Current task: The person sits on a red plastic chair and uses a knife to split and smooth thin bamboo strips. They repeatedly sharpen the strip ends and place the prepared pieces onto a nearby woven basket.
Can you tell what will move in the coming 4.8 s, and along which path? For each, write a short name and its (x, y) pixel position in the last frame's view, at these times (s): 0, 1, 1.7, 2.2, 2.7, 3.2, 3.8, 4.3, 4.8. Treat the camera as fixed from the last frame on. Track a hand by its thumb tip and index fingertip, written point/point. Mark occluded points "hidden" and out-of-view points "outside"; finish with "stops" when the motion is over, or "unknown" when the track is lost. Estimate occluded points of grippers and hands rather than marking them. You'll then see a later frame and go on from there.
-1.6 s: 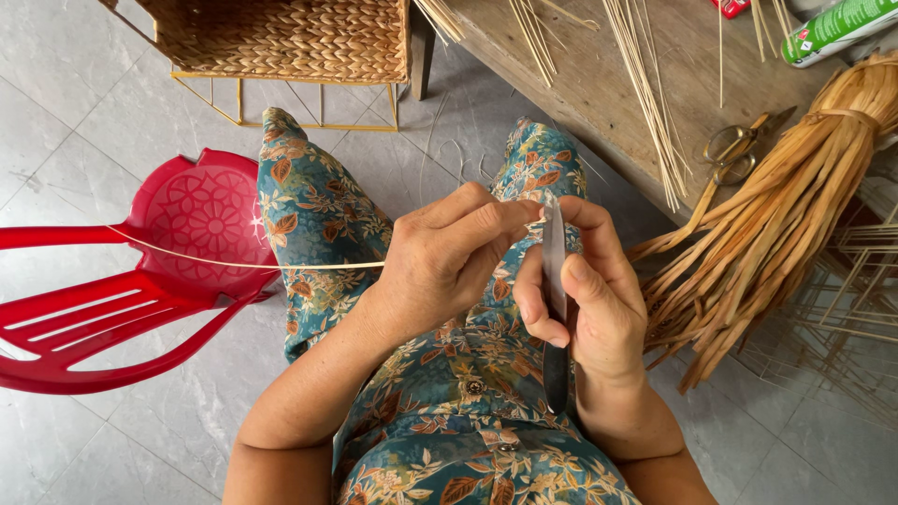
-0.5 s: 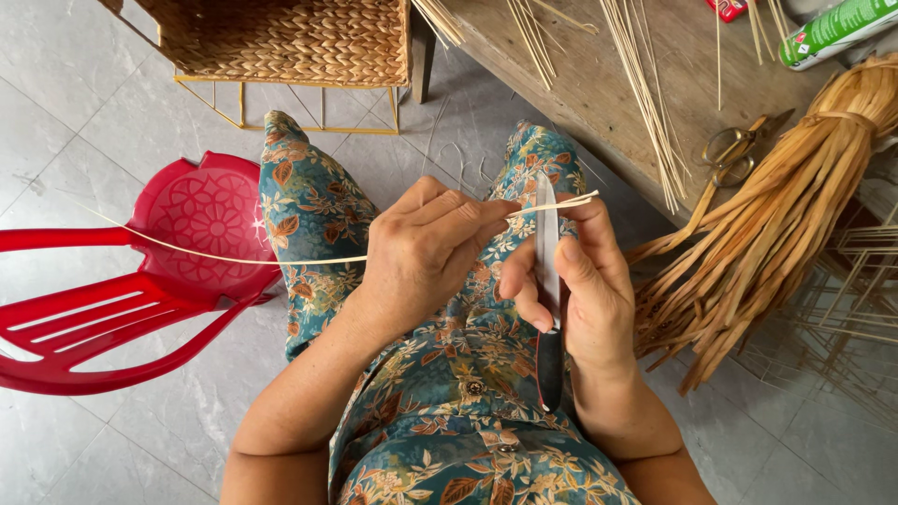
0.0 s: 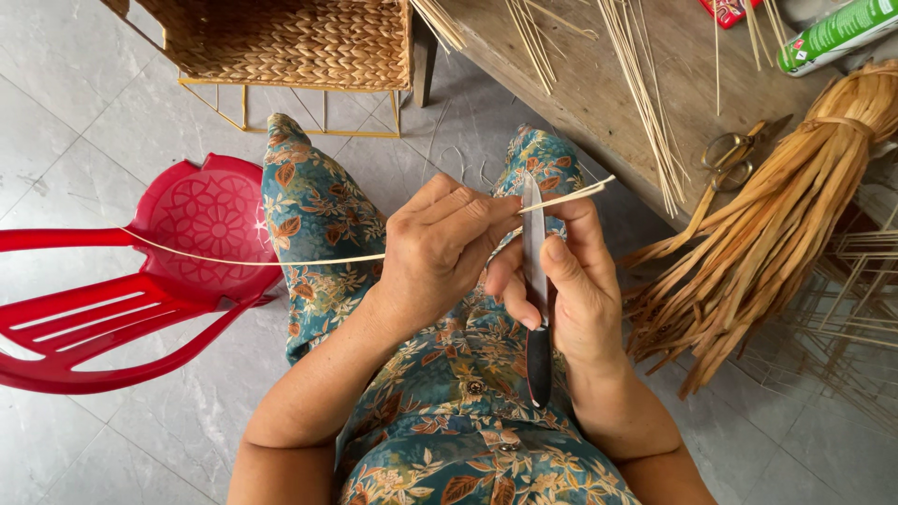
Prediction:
knife with black handle: (536, 292) (564, 279) (543, 283) (547, 282) (559, 285) (562, 279) (557, 271) (541, 272) (546, 268)
long thin bamboo strip: (368, 258) (409, 237) (463, 214) (497, 200) (510, 197) (521, 194) (526, 189) (515, 186) (509, 183)
left hand: (514, 225)/(517, 198) (500, 214)/(510, 190) (504, 210)/(510, 187) (502, 210)/(507, 186) (503, 212)/(508, 189) (496, 214)/(502, 188) (490, 203)/(504, 181) (490, 197)/(498, 180) (488, 200)/(493, 178)
right hand: (561, 238)/(535, 205) (585, 209)/(558, 178) (560, 210)/(530, 185) (568, 208)/(538, 182) (583, 210)/(553, 182) (584, 212)/(555, 181) (575, 203)/(551, 182) (560, 205)/(534, 180) (558, 202)/(532, 176)

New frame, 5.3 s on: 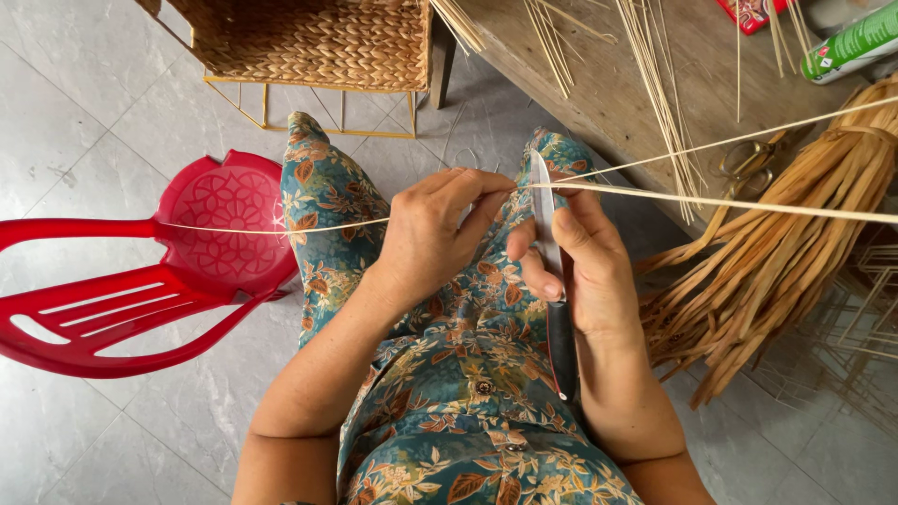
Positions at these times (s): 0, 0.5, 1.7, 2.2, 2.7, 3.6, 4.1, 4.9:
knife with black handle: (553, 275) (538, 276) (540, 276) (538, 274) (534, 269) (548, 268) (547, 286) (565, 256)
long thin bamboo strip: (525, 187) (517, 189) (519, 192) (517, 193) (525, 199) (527, 190) (579, 177) (628, 56)
thinner bamboo sliver: hidden hidden hidden hidden hidden hidden (729, 188) (606, 175)
left hand: (501, 197)/(506, 183) (501, 197)/(498, 186) (493, 196)/(488, 187) (488, 200)/(482, 194) (502, 205)/(495, 196) (501, 199)/(496, 183) (538, 178)/(531, 153) (610, 91)/(598, 86)
right hand: (565, 210)/(536, 183) (552, 206)/(526, 176) (550, 209)/(521, 178) (548, 208)/(517, 182) (547, 205)/(511, 189) (568, 203)/(528, 199) (537, 200)/(511, 212) (580, 158)/(535, 149)

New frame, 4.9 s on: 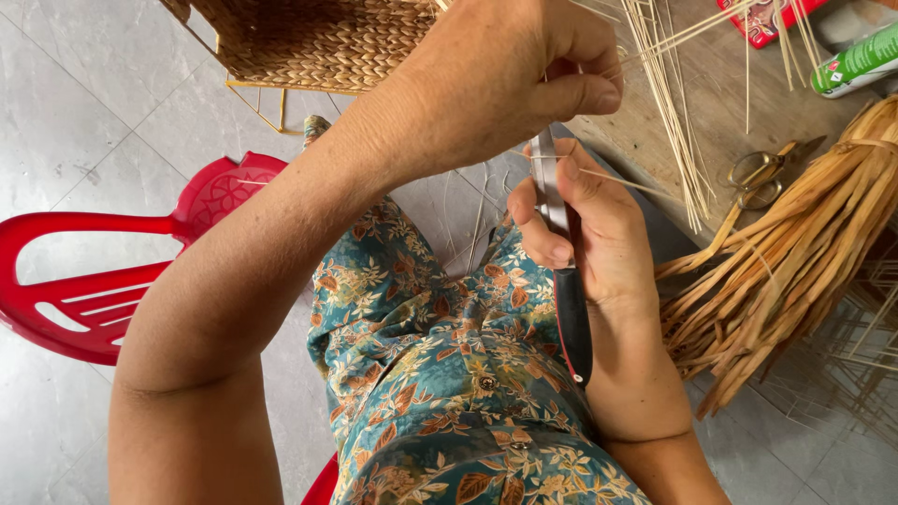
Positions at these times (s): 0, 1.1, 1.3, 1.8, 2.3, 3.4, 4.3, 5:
knife with black handle: (563, 255) (528, 267) (517, 266) (503, 261) (536, 235) (521, 238) (563, 81) (442, 240)
long thin bamboo strip: (624, 59) (623, 41) (624, 44) (575, 83) (516, 102) (226, 119) (288, 131) (396, 195)
thinner bamboo sliver: (603, 177) (333, 186) (281, 188) (458, 163) (599, 180) (574, 183) (667, 49) (717, 103)
left hand: (606, 93)/(595, 88) (613, 70)/(589, 66) (611, 66)/(588, 64) (597, 110)/(580, 72) (507, 119)/(506, 83) outside (303, 182)/(315, 153) (383, 237)/(387, 212)
right hand: (578, 160)/(534, 150) (547, 167)/(499, 129) (537, 160)/(490, 129) (500, 162)/(464, 175) (557, 148)/(510, 115) (531, 166)/(505, 134) outside (419, 237)/(395, 181)

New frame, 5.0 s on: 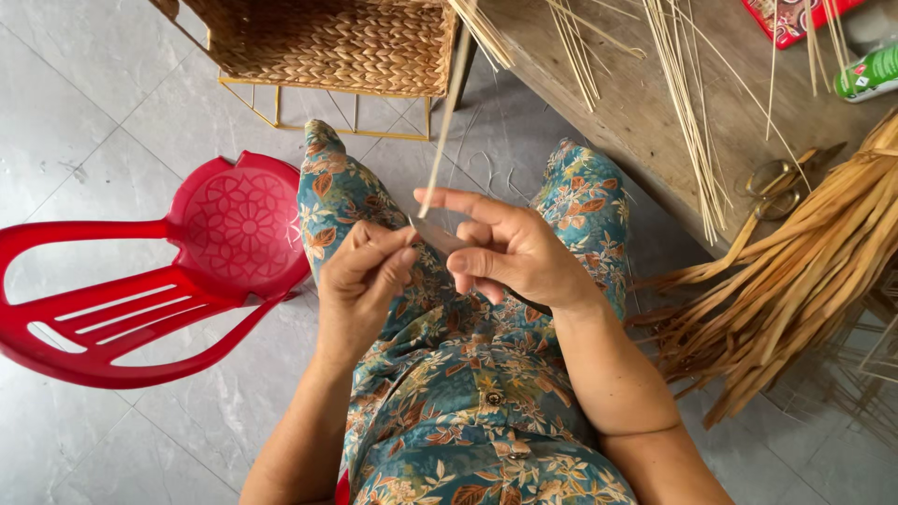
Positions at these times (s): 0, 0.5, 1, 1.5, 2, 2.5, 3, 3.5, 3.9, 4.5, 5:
knife with black handle: (477, 262) (525, 282) (619, 267) (575, 288) (587, 293) (574, 287) (611, 292) (768, 274) (628, 273) (731, 263) (600, 260)
long thin bamboo strip: (425, 210) (478, 254) (516, 262) (573, 226) (592, 203) (593, 203) (591, 205) (602, 192) (602, 226) (492, 170) (522, 225)
left hand: (411, 254)/(416, 228) (413, 297)/(420, 270) (423, 309)/(433, 284) (503, 287)/(517, 255) (477, 284)/(501, 300) (480, 274)/(488, 258) (465, 269)/(476, 261) (457, 275)/(468, 269) (471, 292)/(481, 279) (432, 255)/(457, 249) (436, 284)/(442, 279)
right hand: (454, 260)/(427, 199) (500, 271)/(493, 223) (596, 239)/(607, 196) (553, 271)/(555, 222) (573, 282)/(575, 186) (554, 264)/(550, 221) (610, 258)/(597, 220) (864, 232)/(863, 204) (630, 242)/(628, 184) (743, 244)/(747, 183) (587, 225)/(585, 163)

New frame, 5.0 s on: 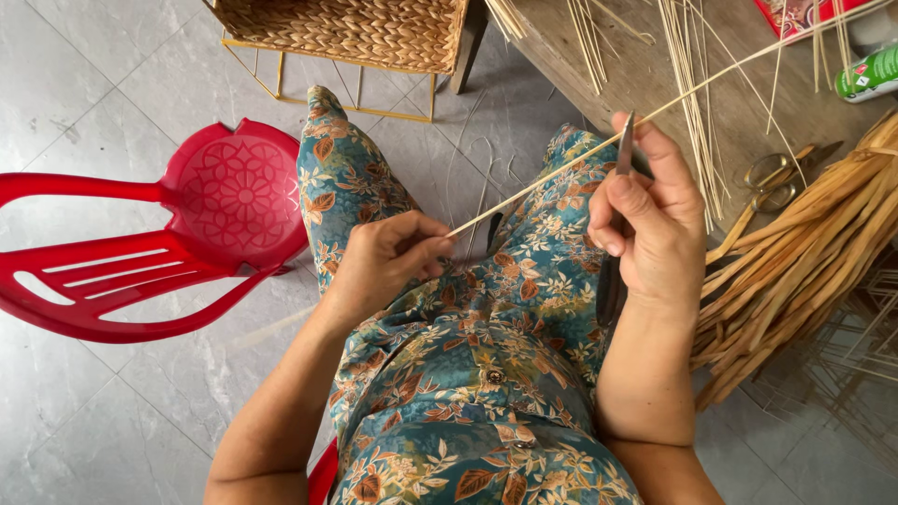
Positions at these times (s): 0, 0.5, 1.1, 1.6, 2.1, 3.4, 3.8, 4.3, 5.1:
knife with black handle: (617, 217) (527, 243) (503, 259) (503, 257) (545, 243) (661, 206) (672, 202) (545, 249) (509, 251)
long thin bamboo strip: (540, 181) (505, 194) (506, 206) (503, 214) (504, 225) (537, 229) (537, 237) (518, 203) (515, 207)
left hand: (446, 239)/(452, 236) (449, 235)/(449, 224) (459, 248)/(466, 238) (456, 261)/(462, 248) (445, 274)/(456, 259) (401, 303)/(412, 292) (383, 307)/(395, 294) (438, 253)/(446, 245) (458, 251)/(463, 242)
right hand: (608, 179)/(610, 119) (503, 225)/(492, 185) (486, 252)/(474, 222) (488, 252)/(478, 227) (535, 212)/(524, 199) (661, 161)/(651, 155) (671, 159)/(663, 149) (536, 226)/(523, 186) (492, 245)/(484, 221)

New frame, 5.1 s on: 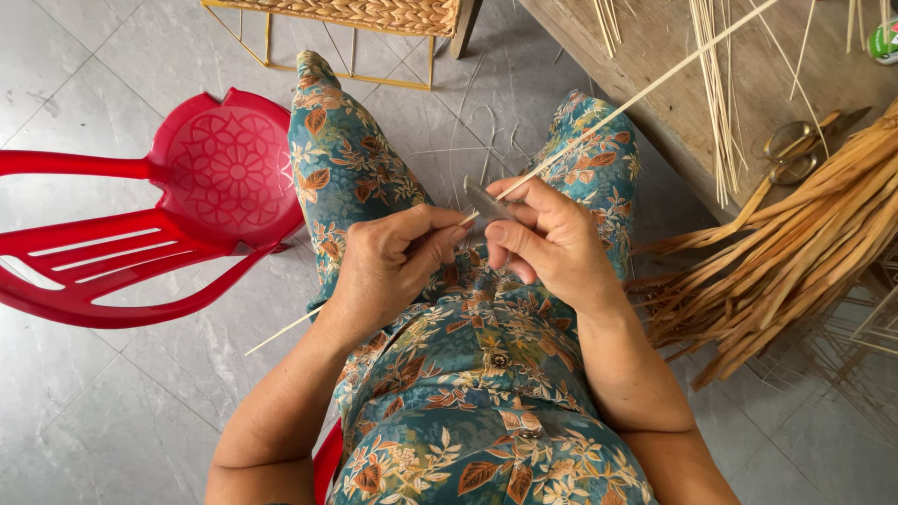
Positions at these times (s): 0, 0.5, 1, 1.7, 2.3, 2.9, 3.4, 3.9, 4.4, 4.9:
knife with black handle: (512, 231) (598, 210) (536, 226) (545, 236) (623, 199) (719, 175) (634, 208) (535, 222) (649, 191) (547, 185)
long thin bamboo strip: (519, 184) (530, 190) (544, 177) (551, 184) (564, 186) (595, 167) (581, 168) (564, 161) (584, 166) (561, 140)
left hand: (458, 232)/(463, 223) (454, 237)/(464, 228) (475, 226)/(480, 220) (471, 239)/(479, 226) (454, 253)/(462, 239) (428, 248)/(436, 239) (456, 225)/(467, 216) (469, 223)/(474, 213) (438, 233)/(446, 227) (443, 219)/(449, 206)
right hand: (494, 226)/(486, 199) (574, 180)/(566, 146) (523, 219)/(519, 181) (533, 214)/(526, 195) (613, 161)/(601, 158) (731, 118)/(717, 104) (618, 167)/(604, 138) (523, 208)/(513, 184) (644, 142)/(630, 130) (533, 185)/(523, 158)

